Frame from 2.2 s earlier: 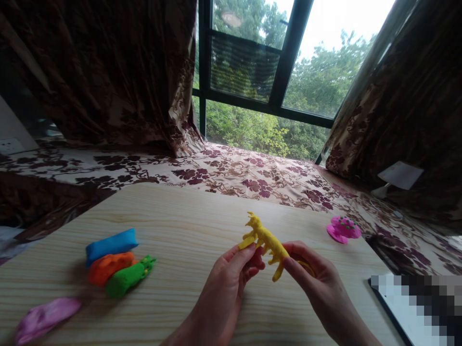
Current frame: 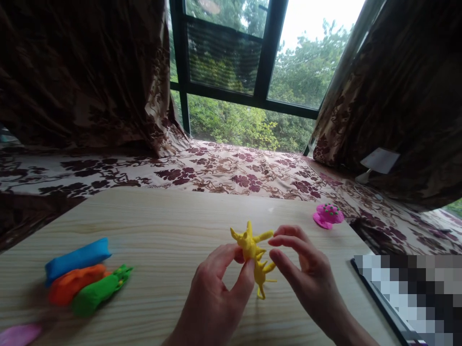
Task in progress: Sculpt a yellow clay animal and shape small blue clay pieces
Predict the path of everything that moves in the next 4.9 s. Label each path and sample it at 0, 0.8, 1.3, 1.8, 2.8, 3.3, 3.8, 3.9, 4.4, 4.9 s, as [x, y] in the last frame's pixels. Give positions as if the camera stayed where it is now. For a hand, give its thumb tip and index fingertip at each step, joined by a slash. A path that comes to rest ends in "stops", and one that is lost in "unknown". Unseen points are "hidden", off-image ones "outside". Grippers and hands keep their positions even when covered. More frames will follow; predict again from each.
yellow clay animal: [255, 259] [256, 266] [258, 267] [262, 266] [253, 256] [254, 255] [252, 253] [250, 253] [255, 259] [256, 261]
left hand: [253, 263]/[256, 259] [255, 251]/[265, 245] [259, 256]/[266, 246] [265, 266]/[268, 246] [248, 247]/[258, 241] [259, 255]/[262, 238] [256, 250]/[255, 239] [251, 248]/[253, 240] [254, 254]/[258, 242] [255, 253]/[259, 241]
right hand: [277, 252]/[273, 246] [273, 257]/[267, 260] [270, 260]/[267, 264] [266, 260]/[266, 265] [269, 263]/[267, 264] [265, 265]/[267, 271] [287, 239]/[276, 242] [289, 237]/[279, 234] [272, 260]/[271, 267] [270, 265]/[269, 269]

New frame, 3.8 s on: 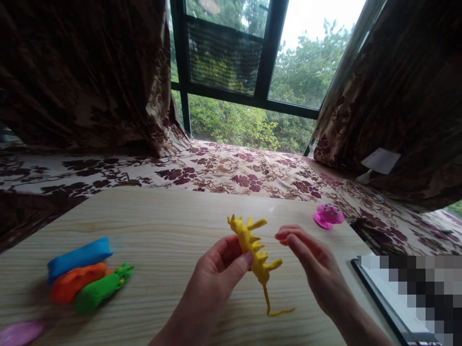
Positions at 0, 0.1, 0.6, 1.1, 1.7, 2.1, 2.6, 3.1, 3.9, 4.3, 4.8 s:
yellow clay animal: [252, 253] [250, 253] [254, 259] [255, 261] [255, 261] [261, 263] [263, 265] [266, 269] [268, 272] [267, 273] [263, 278]
left hand: [255, 250]/[255, 239] [250, 247]/[253, 239] [254, 253]/[258, 242] [255, 253]/[258, 241] [254, 253]/[258, 238] [260, 260]/[265, 247] [264, 260]/[266, 242] [269, 264]/[271, 246] [274, 270]/[274, 252] [271, 266]/[275, 244] [272, 271]/[275, 249]
right hand: [286, 239]/[276, 242] [288, 237]/[279, 234] [271, 260]/[270, 266] [270, 265]/[268, 269] [270, 264]/[271, 274] [270, 261]/[268, 262] [270, 259]/[270, 264] [273, 253]/[270, 257] [270, 257]/[272, 268] [274, 253]/[272, 260] [270, 254]/[261, 262]

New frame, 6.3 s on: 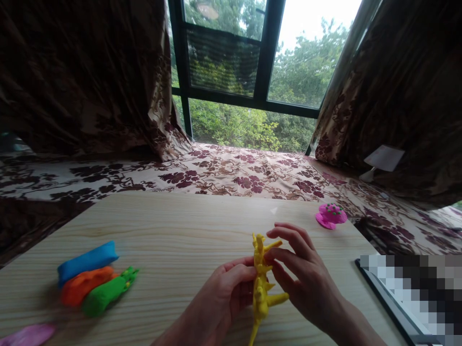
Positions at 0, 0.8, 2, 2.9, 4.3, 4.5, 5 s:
yellow clay animal: [260, 276] [260, 275] [251, 261] [255, 268] [263, 270] [264, 270] [259, 272]
left hand: [261, 268]/[274, 261] [259, 272]/[272, 260] [250, 255]/[257, 244] [253, 261]/[265, 255] [262, 262]/[268, 245] [262, 263]/[270, 246] [253, 255]/[268, 247]
right hand: [277, 262]/[267, 262] [285, 247]/[278, 242] [281, 255]/[278, 254] [276, 261]/[265, 254] [277, 253]/[272, 253] [279, 253]/[271, 253] [276, 261]/[268, 256]

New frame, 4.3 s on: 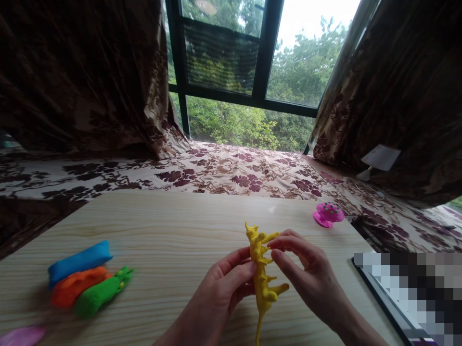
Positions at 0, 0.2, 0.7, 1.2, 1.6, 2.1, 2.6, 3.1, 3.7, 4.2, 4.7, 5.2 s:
yellow clay animal: [260, 269] [260, 269] [255, 271] [254, 274] [256, 276] [256, 276] [252, 278] [251, 277] [252, 278] [253, 276] [255, 268] [258, 270]
left hand: [259, 261]/[265, 244] [259, 262]/[267, 245] [250, 254]/[265, 246] [253, 253]/[266, 246] [255, 255]/[268, 250] [254, 255]/[267, 250] [252, 255]/[266, 266] [253, 255]/[266, 264] [254, 256]/[265, 261] [252, 254]/[265, 260] [250, 252]/[260, 250] [257, 257]/[259, 254]
right hand: [274, 252]/[269, 252] [276, 251]/[268, 252] [273, 259]/[265, 255] [275, 268]/[261, 256] [274, 269]/[262, 262] [272, 271]/[257, 259] [274, 269]/[262, 258] [272, 267]/[269, 267] [272, 265]/[268, 268] [276, 266]/[268, 257] [278, 259]/[269, 269] [267, 264]/[267, 271]

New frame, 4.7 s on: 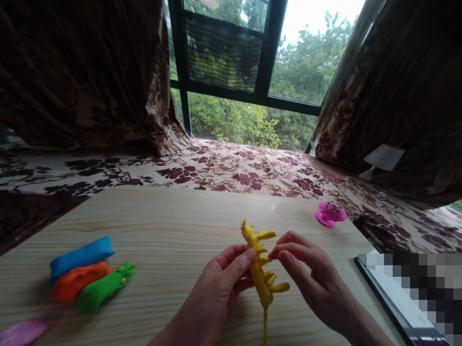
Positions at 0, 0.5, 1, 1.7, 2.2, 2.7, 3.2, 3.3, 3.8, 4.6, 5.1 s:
yellow clay animal: [258, 267] [261, 269] [264, 267] [261, 269] [260, 270] [261, 270] [259, 271] [259, 271] [259, 271] [260, 273] [256, 276]
left hand: [253, 251]/[263, 249] [260, 255]/[262, 253] [260, 253]/[264, 246] [268, 260]/[271, 247] [264, 261]/[268, 246] [260, 257]/[271, 247] [256, 255]/[271, 249] [255, 254]/[270, 248] [264, 257]/[270, 245] [258, 254]/[268, 241] [256, 253]/[267, 247]
right hand: [282, 258]/[272, 268] [270, 263]/[270, 270] [275, 258]/[267, 263] [274, 262]/[262, 266] [273, 268]/[257, 267] [277, 272]/[262, 275] [271, 279]/[258, 273] [272, 281]/[258, 274] [279, 272]/[262, 254] [273, 276]/[258, 254] [274, 279]/[257, 260]

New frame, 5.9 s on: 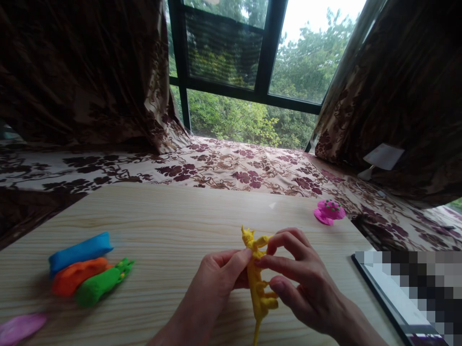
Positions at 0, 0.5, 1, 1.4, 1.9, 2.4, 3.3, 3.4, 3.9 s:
yellow clay animal: [255, 275] [251, 277] [257, 274] [256, 274] [254, 273] [249, 264] [257, 268] stops
left hand: [254, 248]/[272, 254] [252, 249]/[265, 260] [255, 248]/[270, 248] [254, 249]/[272, 256] [256, 250]/[268, 247] [244, 247]/[259, 249] [255, 252]/[271, 245] stops
right hand: [271, 283]/[253, 267] [275, 280]/[259, 264] [274, 277]/[255, 259] [274, 270]/[255, 259] [281, 262]/[260, 253] [285, 262]/[267, 254] [269, 268]/[262, 259] stops

